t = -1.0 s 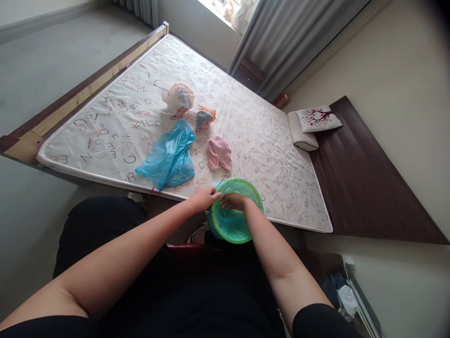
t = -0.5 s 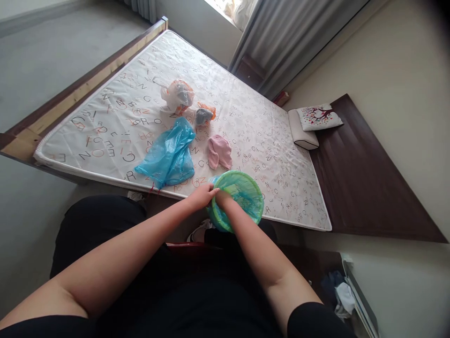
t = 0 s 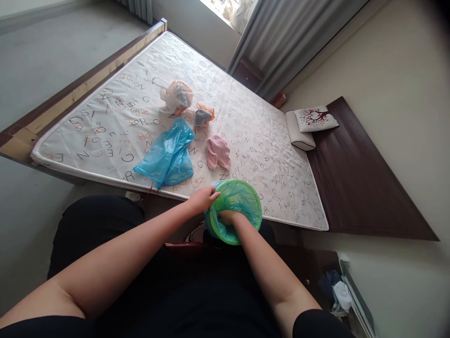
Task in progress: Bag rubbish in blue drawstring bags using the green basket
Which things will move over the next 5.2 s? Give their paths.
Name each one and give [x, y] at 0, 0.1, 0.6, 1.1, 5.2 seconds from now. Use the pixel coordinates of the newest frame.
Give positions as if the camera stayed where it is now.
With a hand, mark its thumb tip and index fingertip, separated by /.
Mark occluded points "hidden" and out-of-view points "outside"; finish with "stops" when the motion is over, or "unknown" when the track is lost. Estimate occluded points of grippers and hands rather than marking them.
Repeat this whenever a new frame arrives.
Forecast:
green plastic basket: [234, 212] [235, 213] [225, 184] [224, 189] [230, 183]
blue drawstring bag: [239, 207] [240, 208] [225, 184] [226, 188] [232, 180]
left hand: [220, 193]/[213, 198] [220, 193]/[214, 198] [207, 170]/[201, 177] [208, 176]/[203, 163] [211, 175]/[210, 162]

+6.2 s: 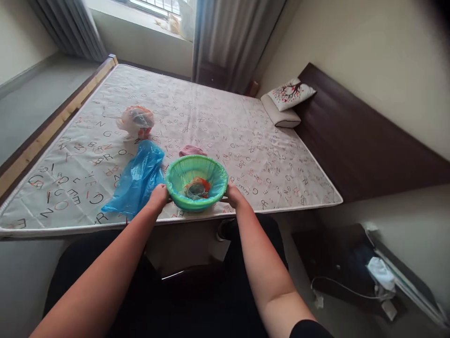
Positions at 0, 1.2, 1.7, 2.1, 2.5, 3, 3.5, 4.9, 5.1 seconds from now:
green plastic basket: [196, 184] [193, 176] [193, 155] [191, 156] [189, 157] [182, 157] [181, 158] [187, 158] [187, 158]
blue drawstring bag: [196, 178] [187, 170] [188, 152] [185, 153] [182, 155] [179, 158] stops
right hand: [220, 185]/[217, 186] [219, 166]/[219, 169] [217, 160]/[219, 155] [218, 161]/[218, 155] [212, 159]/[213, 151] [208, 163]/[217, 157] [202, 161]/[204, 172] [203, 168]/[209, 169] [204, 167]/[210, 167]

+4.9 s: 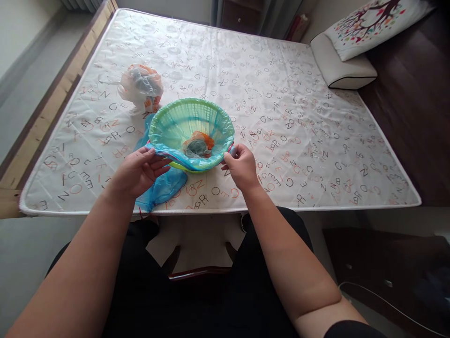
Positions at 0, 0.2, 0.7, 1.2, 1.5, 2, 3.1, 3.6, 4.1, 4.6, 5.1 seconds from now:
blue drawstring bag: [188, 140] [190, 144] [196, 157] [193, 157] [193, 160] [190, 167] [187, 172] [192, 170] [189, 151] [187, 154] [190, 154]
left hand: [160, 148]/[160, 150] [157, 149]/[158, 150] [165, 162]/[158, 169] [155, 152]/[148, 150] [143, 145]/[135, 145] [140, 144]/[132, 144] [147, 150]/[146, 152] [139, 141]/[141, 144] [113, 135]/[119, 144] [92, 131]/[93, 135] [88, 119]/[89, 110]
right hand: [222, 154]/[232, 156] [224, 153]/[233, 154] [240, 155]/[241, 146] [232, 145]/[237, 138] [236, 141]/[239, 145] [226, 147]/[222, 153] [215, 146]/[218, 168] [233, 131]/[226, 154] [235, 127]/[235, 134] [256, 122]/[253, 134] [272, 117]/[264, 126]

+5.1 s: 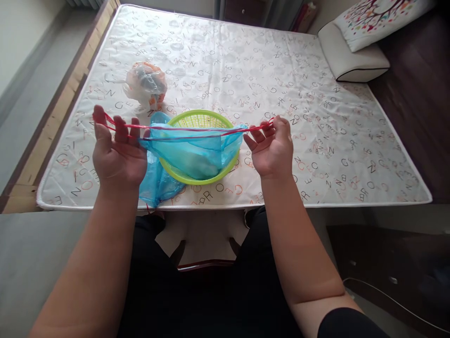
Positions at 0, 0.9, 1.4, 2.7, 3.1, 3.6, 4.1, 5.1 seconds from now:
blue drawstring bag: [195, 151] [203, 173] stops
left hand: [99, 118]/[99, 110] [197, 151]/[189, 151] [209, 158]/[209, 165] [196, 145]/[192, 155] [199, 148]/[195, 157] [207, 155]/[202, 159] [203, 152]/[196, 156] [200, 151]/[195, 156]
right hand: [277, 113]/[268, 122] [199, 146]/[211, 150] [197, 154]/[203, 154] [196, 151]/[208, 154] [201, 152]/[206, 144] [199, 154]/[207, 157] [191, 169]/[201, 168] [196, 154]/[206, 162]

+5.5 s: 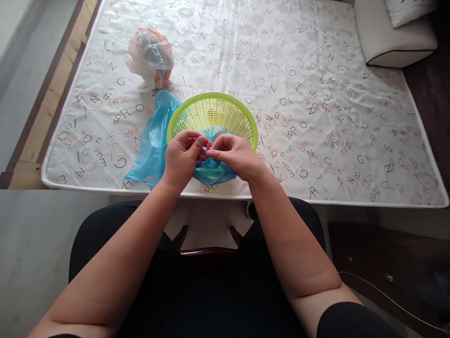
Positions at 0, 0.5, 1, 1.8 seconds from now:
blue drawstring bag: [213, 162] [212, 162] [215, 163] [218, 136]
left hand: [211, 135]/[201, 141] [213, 137]/[205, 143] [208, 141]/[207, 145] [153, 110]/[151, 123]
right hand: [201, 152]/[214, 153] [202, 149]/[216, 146] [204, 144]/[219, 147] [291, 104]/[281, 111]

